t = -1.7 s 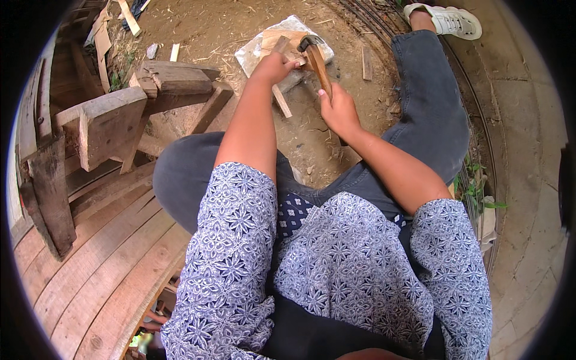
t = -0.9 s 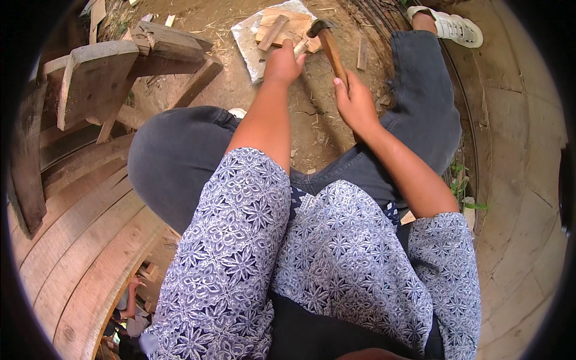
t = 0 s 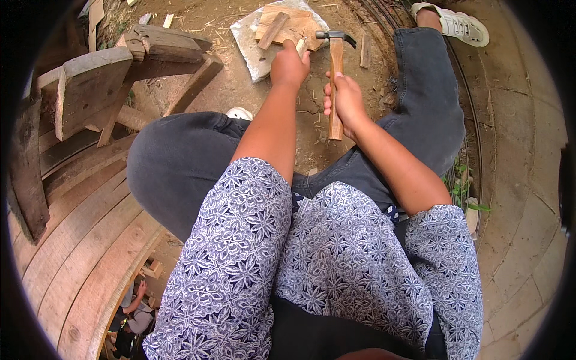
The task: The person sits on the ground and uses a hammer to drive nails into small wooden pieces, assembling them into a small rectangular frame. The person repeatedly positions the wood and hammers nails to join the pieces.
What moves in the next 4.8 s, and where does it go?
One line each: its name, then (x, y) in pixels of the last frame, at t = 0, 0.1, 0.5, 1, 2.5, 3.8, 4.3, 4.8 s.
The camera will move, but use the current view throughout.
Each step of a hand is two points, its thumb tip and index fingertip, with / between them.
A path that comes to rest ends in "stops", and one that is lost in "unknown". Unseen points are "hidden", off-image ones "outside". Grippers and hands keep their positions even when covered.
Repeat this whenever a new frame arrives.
claw hammer with wooden handle: (337, 70) (333, 71) (327, 59) (335, 59) (346, 55) (337, 64) stops
left hand: (309, 54)/(290, 52) (309, 55)/(290, 53) (309, 52)/(291, 50) (306, 55)/(290, 51) (300, 43)/(296, 42) (307, 43)/(303, 41) stops
right hand: (335, 73)/(325, 77) (331, 78)/(323, 81) (329, 79)/(331, 70) (334, 70)/(332, 72) (341, 60)/(338, 65) (335, 82)/(336, 70) stops

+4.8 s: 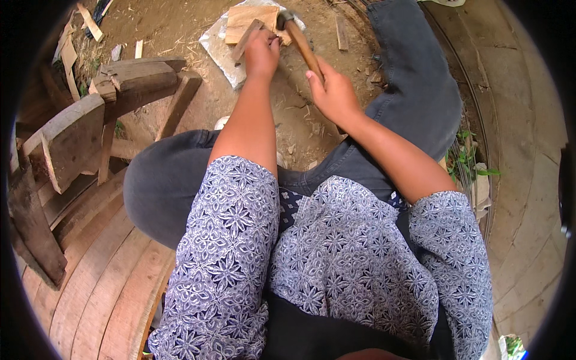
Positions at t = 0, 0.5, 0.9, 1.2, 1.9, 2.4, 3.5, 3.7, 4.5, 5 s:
claw hammer with wooden handle: (307, 54) (304, 56) (313, 48) (307, 46) (303, 47) (313, 30) (310, 36) (295, 47) (295, 41) (293, 42)
left hand: (277, 39)/(274, 38) (278, 39)/(273, 39) (279, 48)/(263, 35) (275, 56)/(257, 43) (272, 60)/(262, 60) (271, 61)/(261, 60) (268, 62)/(259, 61) (269, 63)/(260, 62) (264, 61)/(256, 61) (266, 60)/(255, 59)
right hand: (310, 74)/(311, 59) (309, 74)/(309, 60) (312, 65)/(313, 57) (308, 66)/(310, 60) (306, 62)/(306, 46) (308, 56)/(309, 41) (304, 60)/(305, 43) (302, 65)/(304, 49) stops

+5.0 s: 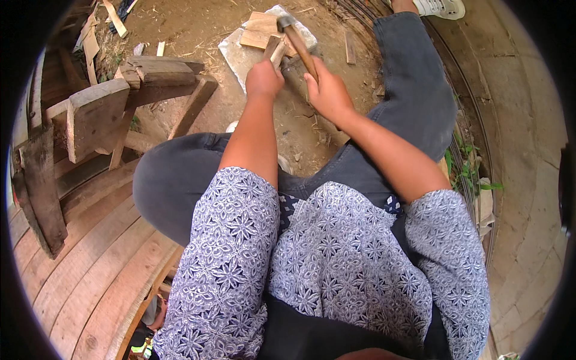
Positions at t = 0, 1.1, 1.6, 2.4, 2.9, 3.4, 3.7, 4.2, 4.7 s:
claw hammer with wooden handle: (303, 54) (351, 34) (329, 36) (308, 56) (312, 49) (327, 37) (327, 48) (357, 35) (332, 47)
L-shaped wooden frame piece: (277, 56) (284, 63) (284, 53) (283, 54) (282, 51) (280, 52) (280, 58) (277, 51) (257, 61)
left hand: (278, 71)/(269, 69) (289, 51)/(280, 59) (290, 61)/(273, 69) (290, 59)/(273, 66) (288, 62)/(271, 68) (286, 60)/(270, 67) (288, 53)/(276, 62) (278, 24)/(294, 43) (270, 59)/(245, 56)
right hand: (307, 76)/(311, 59) (344, 41)/(342, 40) (321, 55)/(325, 48) (311, 72)/(314, 59) (313, 66)/(317, 55) (318, 57)/(323, 52) (324, 57)/(327, 56) (348, 34)/(346, 40) (318, 53)/(321, 53)

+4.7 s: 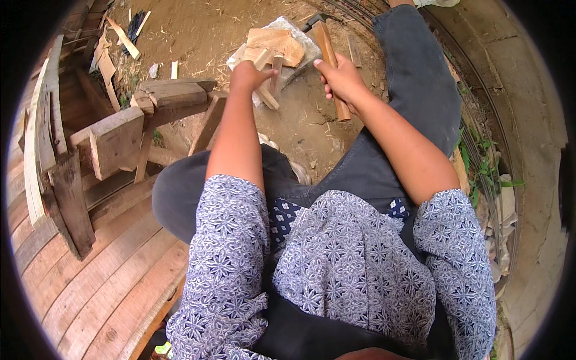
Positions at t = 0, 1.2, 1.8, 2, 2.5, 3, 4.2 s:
claw hammer with wooden handle: (328, 56) (284, 15) (279, 14) (279, 15) (279, 16) (280, 17) (282, 21)
L-shaped wooden frame piece: (263, 76) (241, 41) (242, 47) (243, 47) (250, 38) (257, 33) (262, 34)
short wooden strip: (275, 76) (282, 44) (280, 47) (281, 48) (279, 44) (282, 46) (276, 44)
left hand: (275, 73)/(252, 72) (246, 30)/(247, 25) (246, 31)/(252, 35) (248, 32)/(253, 30) (251, 36)/(252, 27) (264, 33)/(259, 22) (271, 34)/(266, 23)
right hand: (315, 63)/(319, 63) (272, 38)/(281, 18) (269, 38)/(275, 19) (270, 38)/(275, 19) (272, 38)/(277, 17) (272, 39)/(277, 17) (276, 41)/(281, 21)

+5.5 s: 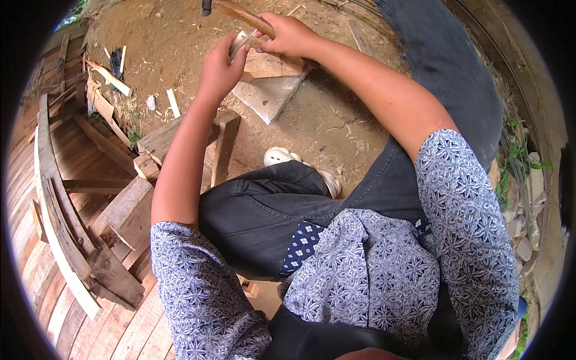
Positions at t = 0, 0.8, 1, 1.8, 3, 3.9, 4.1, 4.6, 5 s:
claw hammer with wooden handle: (256, 22) (255, 21) (256, 22) (258, 25) (290, 26) (304, 40) (303, 50) stops
L-shaped wooden frame piece: (239, 45) (245, 44) (243, 45) (248, 49) (262, 46) (260, 39) stops
short wooden strip: (259, 44) (259, 43) (258, 44) (263, 48) (276, 45) (275, 49) stops
left hand: (248, 46)/(238, 37) (255, 48)/(241, 44) (253, 49)/(238, 48) (258, 56)/(240, 55) (269, 50)/(255, 46) (266, 46)/(256, 40) (267, 43)/(255, 39) (263, 43)/(252, 39) (263, 43)/(250, 38)
right hand: (258, 50)/(255, 23) (256, 50)/(257, 23) (257, 51)/(257, 24) (264, 52)/(258, 25) (281, 46)/(269, 22) (313, 73)/(305, 50) (316, 76)/(310, 55) (312, 73)/(307, 52) (313, 69)/(310, 48)

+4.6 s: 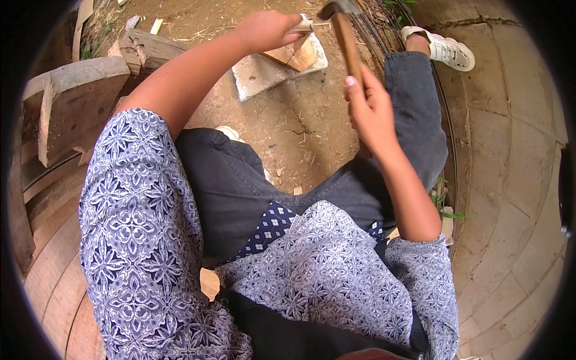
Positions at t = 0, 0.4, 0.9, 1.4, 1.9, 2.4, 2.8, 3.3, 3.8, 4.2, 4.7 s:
claw hammer with wooden handle: (350, 56) (346, 59) (349, 63) (367, 47) (389, 38) (341, 52) (348, 41) (393, 47) (464, 92) (450, 92) (430, 85)
L-shaped wooden frame piece: (298, 28) (299, 27) (295, 23) (295, 24) (293, 24) (298, 24) (295, 23) (300, 23) (363, 84) (353, 64) (339, 59)
short wooden strip: (300, 43) (300, 42) (298, 38) (297, 37) (295, 36) (302, 33) (297, 33) (343, 36) (391, 108) (388, 84) (377, 77)
left hand: (299, 35)/(289, 26) (298, 34)/(289, 24) (296, 33)/(288, 23) (293, 33)/(285, 24) (292, 30)/(287, 20) (298, 29)/(293, 19) (296, 29)/(291, 19) (324, 21)/(317, 18) (355, 115)/(390, 60) (362, 77)/(355, 26) (355, 68)/(335, 15)
right hand: (349, 80)/(348, 64) (344, 78)/(347, 62) (348, 84)/(348, 65) (360, 68)/(362, 47) (368, 65)/(373, 45) (347, 69)/(352, 49) (347, 68)/(354, 48) (361, 57)/(368, 50) (433, 106)/(433, 82) (409, 108)/(423, 82) (398, 100)/(403, 80)

